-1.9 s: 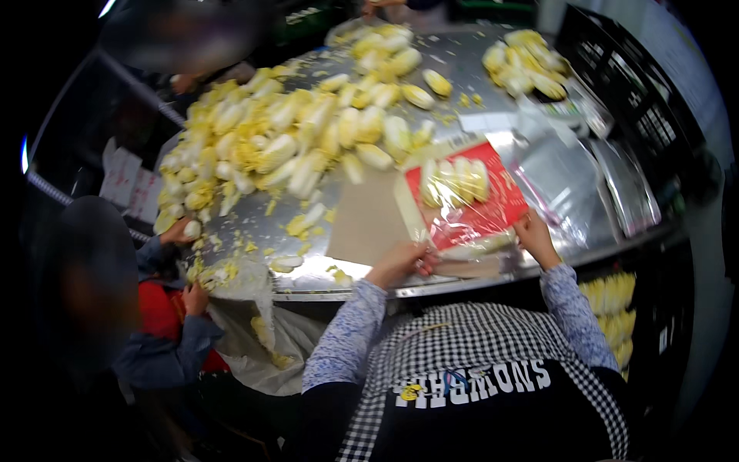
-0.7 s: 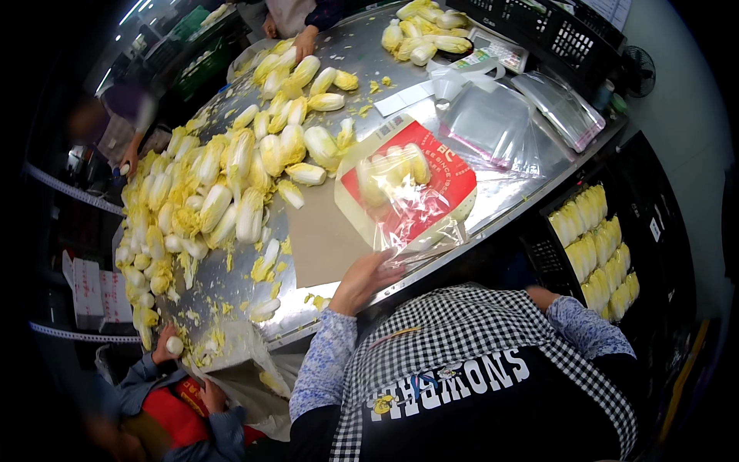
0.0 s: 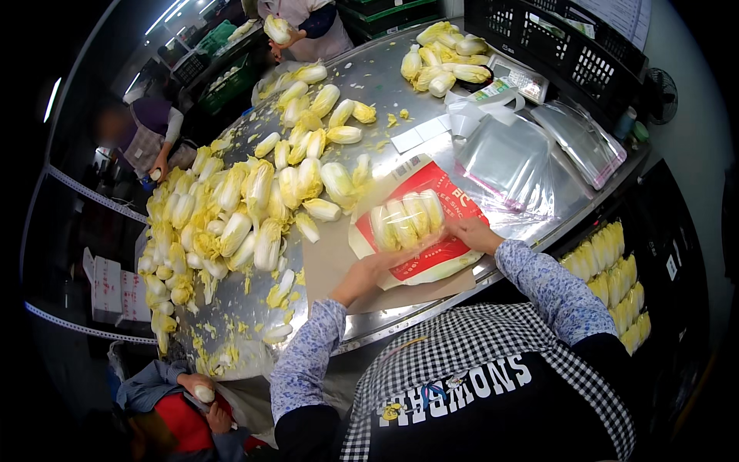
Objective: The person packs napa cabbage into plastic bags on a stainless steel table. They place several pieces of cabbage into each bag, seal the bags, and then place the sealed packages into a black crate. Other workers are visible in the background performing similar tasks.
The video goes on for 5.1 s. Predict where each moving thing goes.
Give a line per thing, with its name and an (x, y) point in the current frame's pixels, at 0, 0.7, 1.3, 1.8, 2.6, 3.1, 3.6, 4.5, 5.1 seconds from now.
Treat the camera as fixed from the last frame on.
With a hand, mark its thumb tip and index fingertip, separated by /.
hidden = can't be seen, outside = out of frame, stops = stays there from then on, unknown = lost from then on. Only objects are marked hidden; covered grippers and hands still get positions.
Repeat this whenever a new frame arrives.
clear bag of napa cabbage: (406, 222) (410, 213) (424, 211) (406, 210) (418, 198) (528, 219) (609, 279) (601, 357) hidden
left hand: (386, 266)/(393, 250) (378, 206)/(384, 219) (418, 218)/(416, 188) (415, 211)/(401, 177) (402, 198)/(401, 179) (519, 254)/(491, 206) (552, 258)/(564, 213) (502, 225)/(503, 226) (461, 249)/(462, 249)
right hand: (448, 227)/(443, 227) (447, 200)/(445, 214) (448, 209)/(450, 210) (416, 197)/(416, 188) (461, 166)/(448, 172) (545, 235)/(541, 213) (624, 291)/(608, 288) (595, 352)/(615, 356) (490, 136)/(484, 140)

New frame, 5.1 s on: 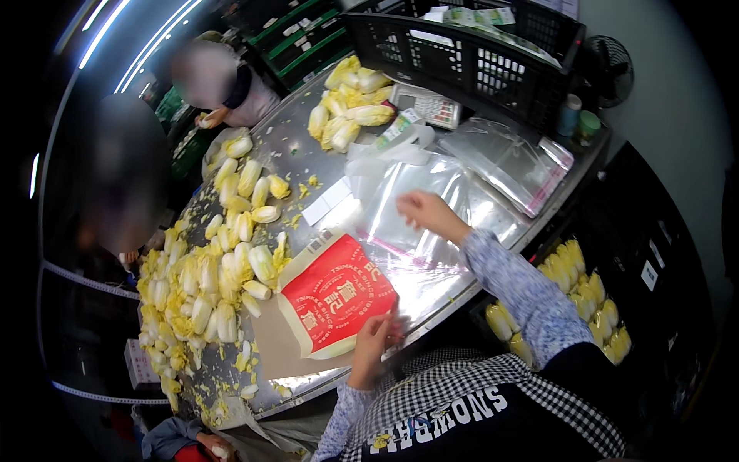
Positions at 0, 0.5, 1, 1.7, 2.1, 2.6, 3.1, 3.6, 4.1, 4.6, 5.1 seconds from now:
long strip of label backing paper: (390, 141) (389, 143) (369, 215) (488, 291) (536, 302) (555, 317) (572, 309) (569, 302) (554, 304) (560, 305) (563, 305)
green and white sticker label: hidden hidden (404, 261) (527, 320) (609, 370) (604, 358) (610, 362) stops
green and white sticker label: hidden hidden hidden hidden hidden hidden (578, 331) (575, 330) (586, 356) (597, 332) (607, 335)
left hand: (387, 321)/(392, 318) (327, 337)/(331, 335) (375, 242)/(395, 239) (519, 315)/(524, 317) (537, 276)/(543, 277) (551, 305)/(551, 306) (564, 332)/(563, 337) (557, 330)/(563, 332) (542, 288)/(547, 290) (544, 294)/(547, 295) (543, 319)/(548, 319)
right hand: (404, 205)/(403, 205) (380, 126)/(383, 134) (413, 265)/(411, 256) (529, 349)/(533, 345) (610, 378)/(612, 375) (607, 363)/(609, 367) (556, 357)/(558, 357) (557, 351)/(567, 344) (582, 365)/(591, 360) (597, 341)/(600, 340) (586, 332)/(593, 327)

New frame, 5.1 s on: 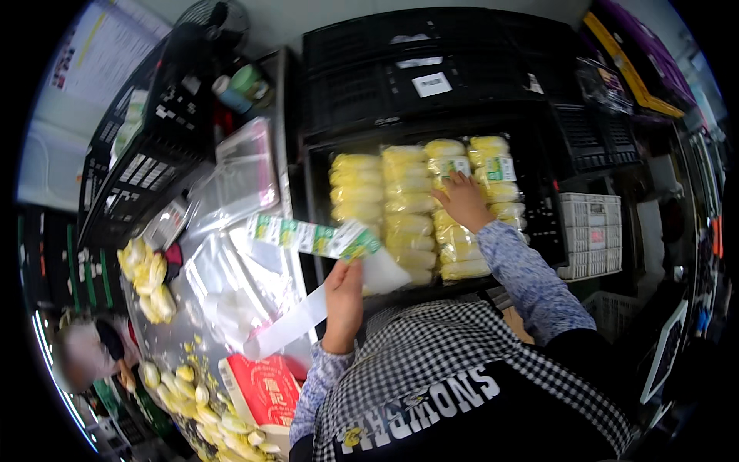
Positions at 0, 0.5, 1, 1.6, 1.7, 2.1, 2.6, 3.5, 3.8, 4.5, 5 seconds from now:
long strip of label backing paper: (341, 245) (308, 252) (305, 261) (310, 289) (310, 287) (291, 278) (293, 307) (303, 309) (306, 307) (287, 327) (277, 300)
green and white sticker label: hidden (344, 286) (336, 276) (409, 173) (410, 177) hidden hidden (404, 181) stops
green and white sticker label: hidden hidden hidden hidden hidden hidden (301, 309) (287, 290) (289, 290) (290, 330) (312, 323)
left hand: (356, 262)/(364, 254) (332, 255)/(352, 244) (331, 260)/(347, 250) (294, 290)/(304, 276) (295, 288)/(304, 274) (316, 289)/(330, 281) (278, 310)/(293, 291) (305, 288)/(324, 279) (306, 289)/(323, 281) (260, 330)/(269, 309) (287, 307)/(297, 289)
right hand: (431, 193)/(436, 180) (380, 290)/(382, 274) (374, 289)/(368, 283) (423, 167)/(425, 166) (420, 172)/(426, 166) (401, 193)/(406, 168) (339, 315)/(336, 311) (320, 306)/(314, 302) (323, 309)/(315, 303) (165, 394)/(122, 379) (313, 322)/(297, 312)

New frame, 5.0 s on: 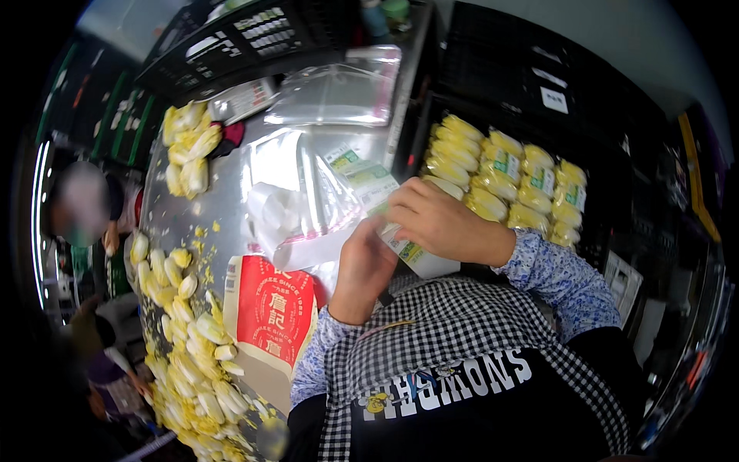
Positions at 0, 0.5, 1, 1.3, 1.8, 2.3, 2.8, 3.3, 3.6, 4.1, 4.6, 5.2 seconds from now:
long strip of label backing paper: (372, 202) (373, 206) (348, 213) (337, 217) (416, 194) (471, 221) (453, 233) (456, 241) (464, 239) (456, 202) (442, 199) (383, 204)
green and white sticker label: (401, 240) (447, 207) (458, 145) stops
green and white sticker label: hidden hidden hidden hidden (441, 201) (507, 271) (571, 258) (552, 251) (554, 250) (564, 255) stops
green and white sticker label: hidden hidden hidden hidden hidden hidden hidden hidden hidden (483, 242) (478, 257) (533, 252)
left hand: (376, 215)/(393, 202) (303, 199)/(319, 186) unknown
right hand: (402, 239)/(395, 221) (460, 213)/(462, 197) (467, 144)/(470, 145) (462, 149)/(479, 130) (456, 210)/(453, 218) (515, 271)/(515, 259) (578, 262)/(577, 259) (557, 256)/(563, 254) (541, 260)/(559, 244) (489, 271)/(494, 270) (486, 257)/(489, 249) (546, 252)/(544, 248)

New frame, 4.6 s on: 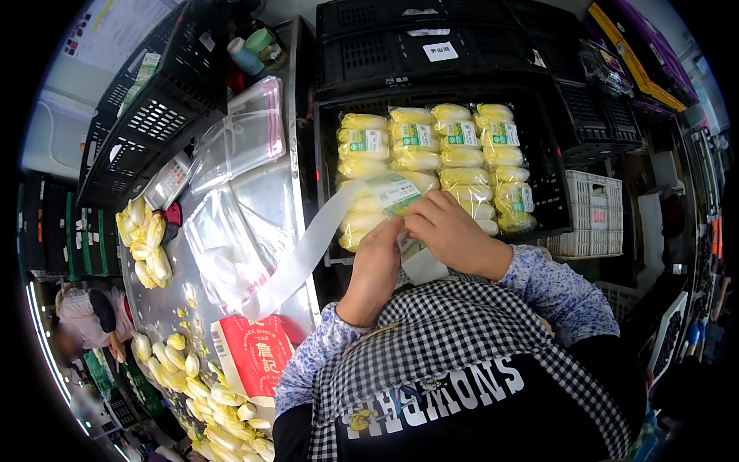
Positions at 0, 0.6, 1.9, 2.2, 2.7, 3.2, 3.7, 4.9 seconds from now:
long strip of label backing paper: (346, 199) (308, 224) (339, 206) (330, 214) (261, 235) (208, 270) (229, 304) (254, 329)
green and white sticker label: (410, 240) (490, 204) (474, 204) stops
green and white sticker label: hidden hidden (390, 221) (383, 224) (439, 205) (419, 207) hidden hidden
green and white sticker label: hidden hidden (366, 184) (376, 198) (166, 272) (136, 309) (197, 326) (258, 356)
left hand: (393, 220)/(406, 215) (241, 218)/(254, 203) (372, 210)/(390, 205) (383, 232)/(388, 220) (165, 281)/(166, 265) (142, 324)/(142, 307) (200, 336)/(198, 321) (262, 365)/(256, 353)
right hand: (416, 237)/(414, 228) (498, 202)/(496, 199) (411, 239)/(417, 228) (396, 238)/(394, 227) (451, 203)/(453, 203) (429, 207)/(438, 193) (317, 265)/(302, 246) (175, 341)/(186, 330)

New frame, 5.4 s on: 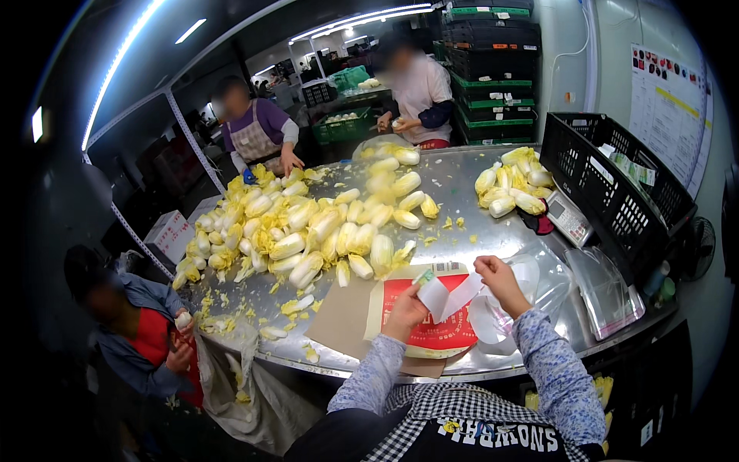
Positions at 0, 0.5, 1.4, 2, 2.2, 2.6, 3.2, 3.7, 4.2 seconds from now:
long strip of label backing paper: (462, 295) (507, 295) (521, 311) (525, 309) (523, 318) (524, 322) (520, 319) (517, 319) (516, 313)
green and white sticker label: (425, 280) (520, 304) (536, 362) (529, 355) (513, 391) (506, 413) (553, 417) (541, 410) (542, 408)
left hand: (418, 282)/(429, 278) (504, 323)/(507, 320) (519, 354)/(529, 350) (528, 383)/(541, 375) (519, 409)/(527, 405) (498, 420)/(506, 425) (507, 339)/(518, 341) (504, 337)/(511, 340) (510, 326)/(520, 318)
right hand: (475, 265)/(477, 261) (519, 325)/(516, 319) (538, 357)/(541, 352) (514, 384)/(525, 372) (552, 390)/(569, 367) (526, 403)/(531, 400) (555, 424)/(556, 428) (542, 417)/(545, 421) (529, 415)/(549, 405)

